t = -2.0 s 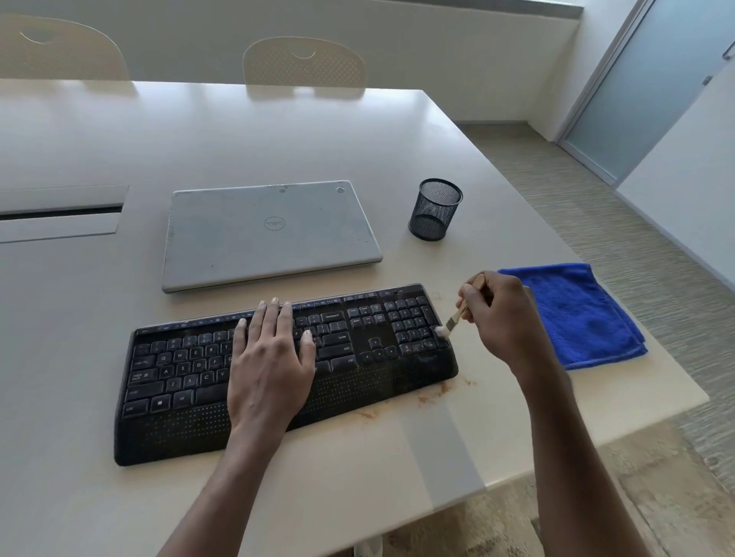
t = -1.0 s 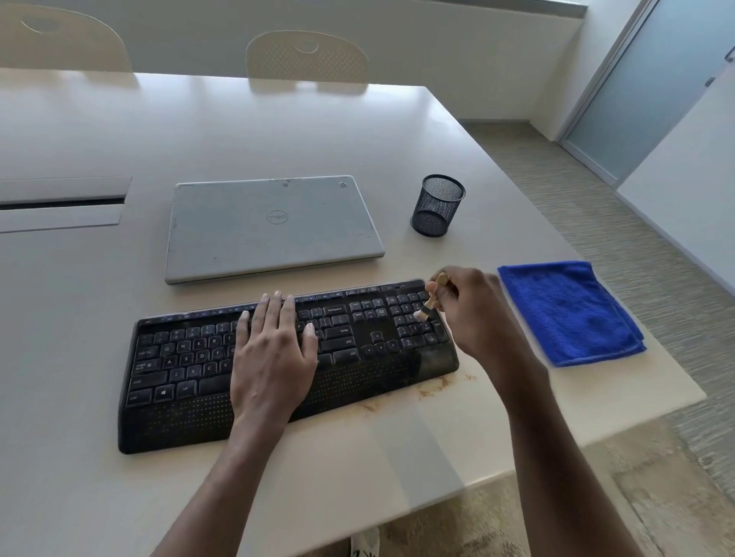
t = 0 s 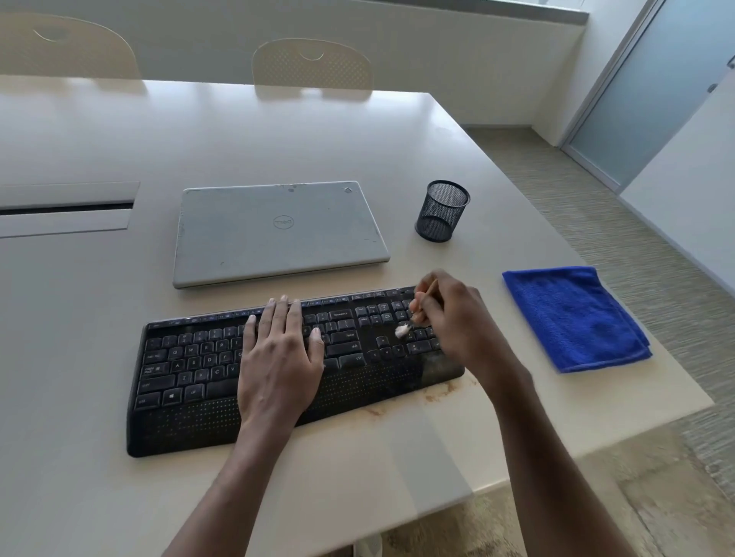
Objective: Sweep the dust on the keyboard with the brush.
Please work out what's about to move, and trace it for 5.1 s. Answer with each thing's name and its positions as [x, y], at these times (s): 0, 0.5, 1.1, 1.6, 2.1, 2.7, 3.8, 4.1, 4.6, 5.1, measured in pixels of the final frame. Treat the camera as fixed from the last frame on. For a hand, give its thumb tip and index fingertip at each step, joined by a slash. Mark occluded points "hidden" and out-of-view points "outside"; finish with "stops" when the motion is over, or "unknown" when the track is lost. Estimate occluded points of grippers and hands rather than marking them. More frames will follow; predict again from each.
small wooden-handled brush: [419, 309] [454, 307] [424, 320] [438, 317] [433, 319] [429, 309] [447, 318] [454, 318] [459, 314] [474, 319]
right hand: [422, 292]/[419, 296] [451, 284]/[448, 294] [437, 297]/[433, 306] [440, 288]/[435, 311] [431, 294]/[430, 312] [426, 295]/[426, 309] [445, 293]/[444, 310] [452, 290]/[450, 305] [457, 292]/[454, 309] [477, 291]/[473, 306]

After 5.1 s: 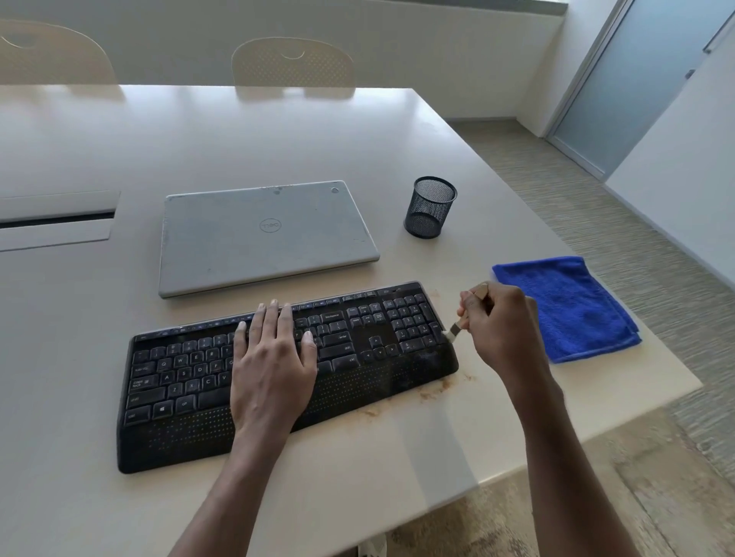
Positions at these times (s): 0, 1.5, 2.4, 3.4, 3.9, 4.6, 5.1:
small wooden-handled brush: [465, 315] [452, 330] [453, 323] [440, 330] [406, 315] [421, 314] [423, 312]
right hand: [466, 286]/[463, 301] [457, 316]/[447, 323] [453, 298]/[449, 315] [433, 305]/[431, 319] [410, 297]/[406, 307] [422, 291]/[419, 302] [422, 287]/[417, 300]

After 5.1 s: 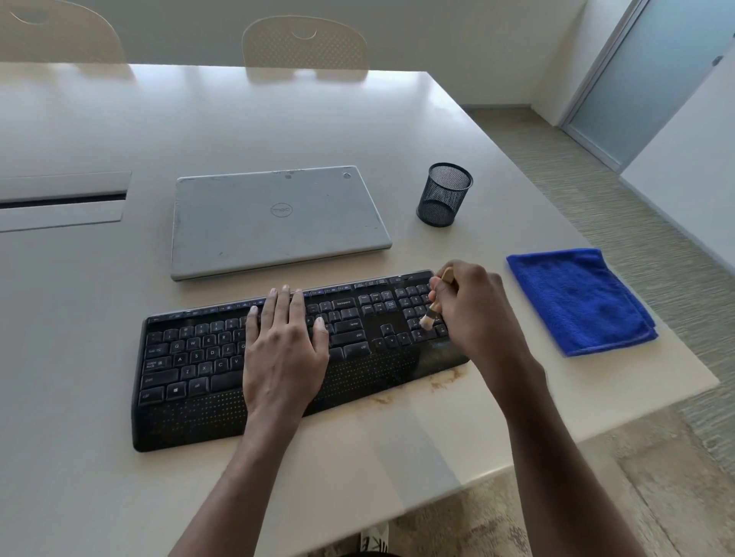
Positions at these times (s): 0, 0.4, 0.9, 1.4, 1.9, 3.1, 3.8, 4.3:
small wooden-handled brush: [438, 301] [424, 309] [427, 324] [394, 315] [384, 313] [438, 329] [456, 315] [440, 320]
right hand: [437, 276]/[432, 289] [430, 286]/[425, 304] [417, 295]/[414, 308] [388, 294]/[390, 314] [382, 299]/[379, 313] [447, 305]/[441, 317] [460, 289]/[453, 310] [457, 296]/[446, 312]

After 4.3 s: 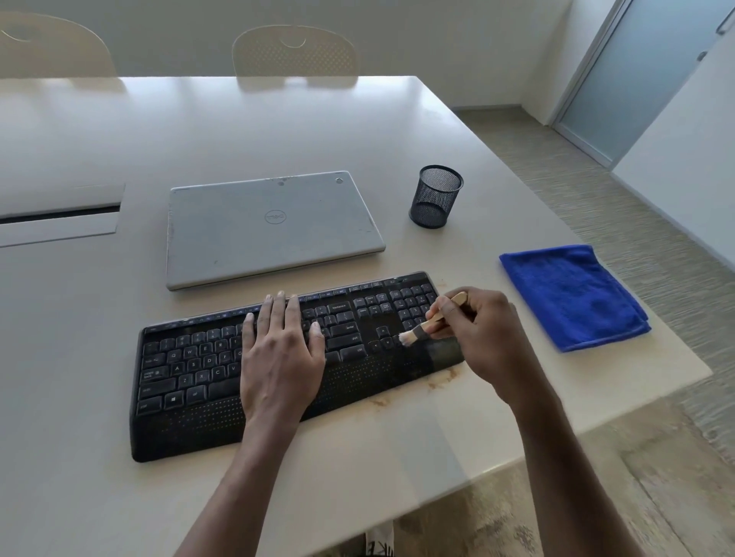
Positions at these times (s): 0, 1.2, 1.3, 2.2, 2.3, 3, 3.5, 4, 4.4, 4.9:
small wooden-handled brush: [434, 320] [447, 338] [468, 333] [469, 341] [448, 365] [485, 358] [464, 361] [455, 362] [439, 360] [429, 348]
right hand: [450, 296]/[440, 312] [461, 331]/[452, 332] [472, 327]/[464, 328] [475, 346]/[463, 342] [458, 362]/[446, 359] [494, 362]/[482, 356] [476, 362]/[463, 357] [463, 365]/[450, 356] [446, 359]/[436, 355] [433, 345]/[423, 341]

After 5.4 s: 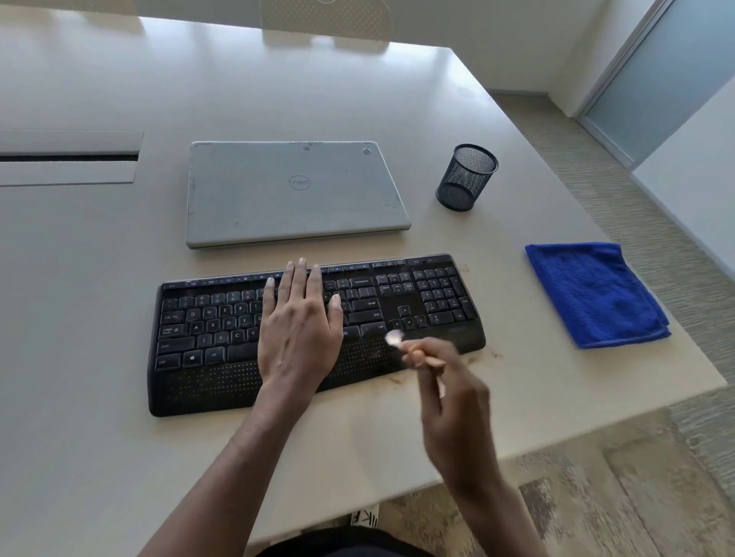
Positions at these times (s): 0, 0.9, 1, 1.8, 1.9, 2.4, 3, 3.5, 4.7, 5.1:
small wooden-handled brush: [415, 351] [394, 397] [422, 377] [397, 354] [382, 345] [311, 347] [213, 385] [169, 405] [255, 380] [284, 384]
left hand: [333, 297]/[308, 266] [292, 311]/[271, 278] [287, 312]/[265, 278] [202, 330]/[180, 292] [200, 332]/[180, 293] [189, 336]/[180, 296] [148, 351]/[166, 303] [131, 377]/[153, 327] [170, 358]/[175, 314] [211, 346]/[202, 303]
right hand: [415, 365]/[405, 357] [408, 401]/[395, 388] [443, 385]/[432, 371] [401, 353]/[395, 347] [384, 340]/[379, 338] [302, 343]/[296, 345] [205, 386]/[199, 382] [171, 413]/[163, 400] [255, 390]/[249, 372] [283, 387]/[277, 374]

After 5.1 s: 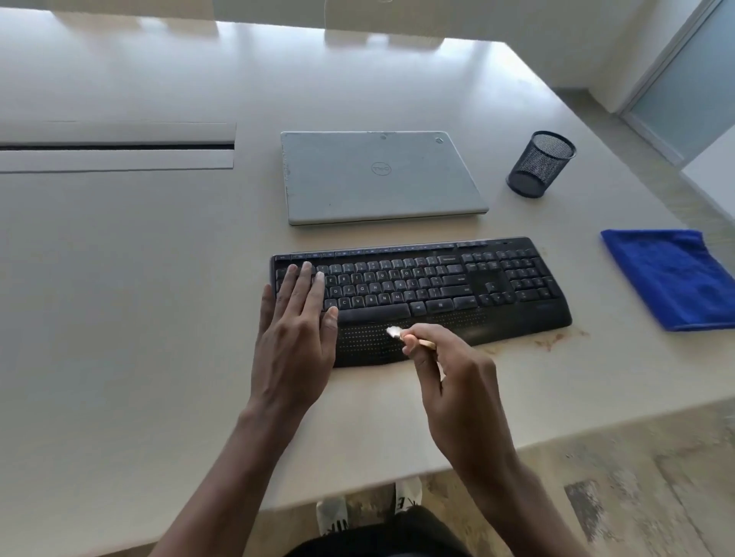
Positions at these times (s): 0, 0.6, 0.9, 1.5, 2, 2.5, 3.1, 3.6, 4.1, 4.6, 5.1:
small wooden-handled brush: [411, 339] [430, 339] [425, 357] [495, 317] [496, 345] [549, 342] [598, 331] [559, 329] [459, 343] [428, 363] [455, 366]
right hand: [411, 341]/[404, 329] [437, 339]/[427, 330] [439, 350]/[429, 340] [496, 327]/[487, 313] [504, 353]/[493, 338] [575, 340]/[562, 331] [599, 336]/[588, 327] [579, 329]/[563, 322] [483, 342]/[469, 329] [434, 367]/[420, 358] [471, 367]/[456, 357]

